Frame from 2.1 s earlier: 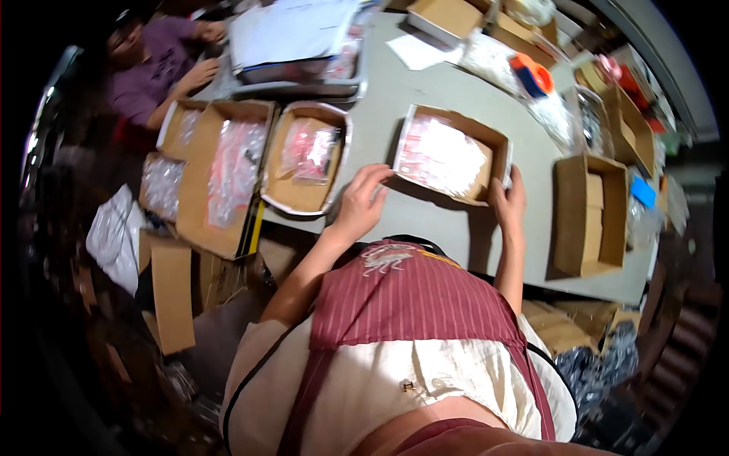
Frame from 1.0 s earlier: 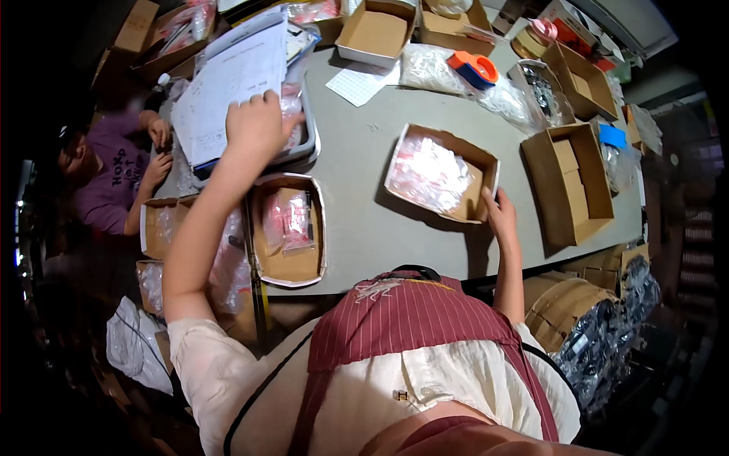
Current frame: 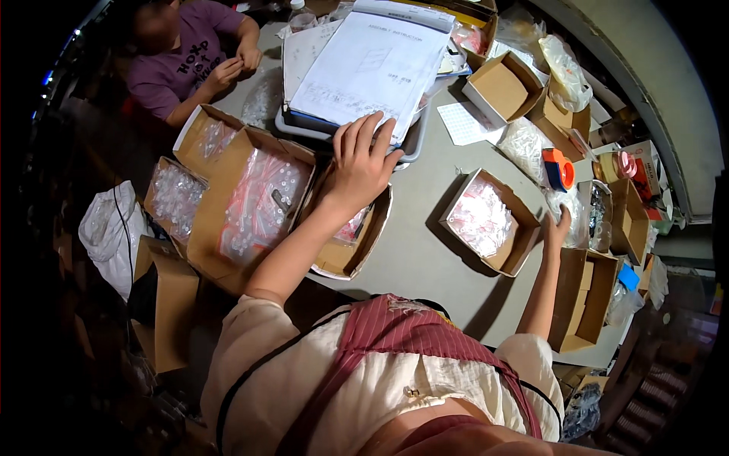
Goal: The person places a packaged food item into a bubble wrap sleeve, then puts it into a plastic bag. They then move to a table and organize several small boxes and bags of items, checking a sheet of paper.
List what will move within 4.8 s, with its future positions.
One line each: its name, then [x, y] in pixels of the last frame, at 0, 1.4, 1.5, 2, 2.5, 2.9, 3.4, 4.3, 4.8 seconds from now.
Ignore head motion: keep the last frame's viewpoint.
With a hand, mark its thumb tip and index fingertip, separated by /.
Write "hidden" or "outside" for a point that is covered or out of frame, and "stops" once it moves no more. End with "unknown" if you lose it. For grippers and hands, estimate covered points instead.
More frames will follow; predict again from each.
white printed paper sheet: [370, 68] [365, 56] [365, 56] [363, 58] [363, 57] [364, 58] [364, 60] [362, 58] [329, 26]
left hand: [397, 151]/[393, 122] [386, 120]/[384, 103] [387, 122]/[384, 103] [383, 130]/[372, 102] [366, 135]/[360, 101] [368, 136]/[361, 105] [366, 136]/[359, 106] [313, 107]/[321, 87] [377, 167]/[395, 180]
right hand: [548, 215]/[563, 204] [504, 298]/[517, 283] stops

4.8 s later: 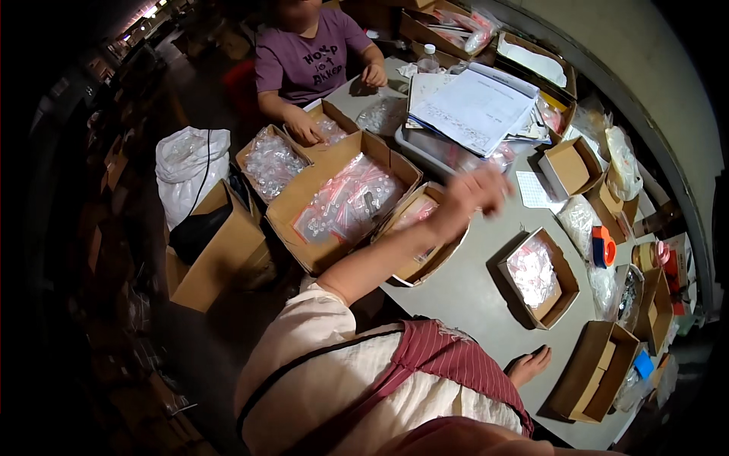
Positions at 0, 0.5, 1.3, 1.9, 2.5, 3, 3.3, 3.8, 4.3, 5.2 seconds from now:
left hand: [482, 181]/[490, 197] [444, 311]/[453, 308] [442, 308]/[451, 309] [442, 308]/[452, 309] [444, 310]/[452, 311] stops
right hand: [532, 357]/[547, 346] [531, 357]/[547, 346] [547, 333]/[557, 322] stops

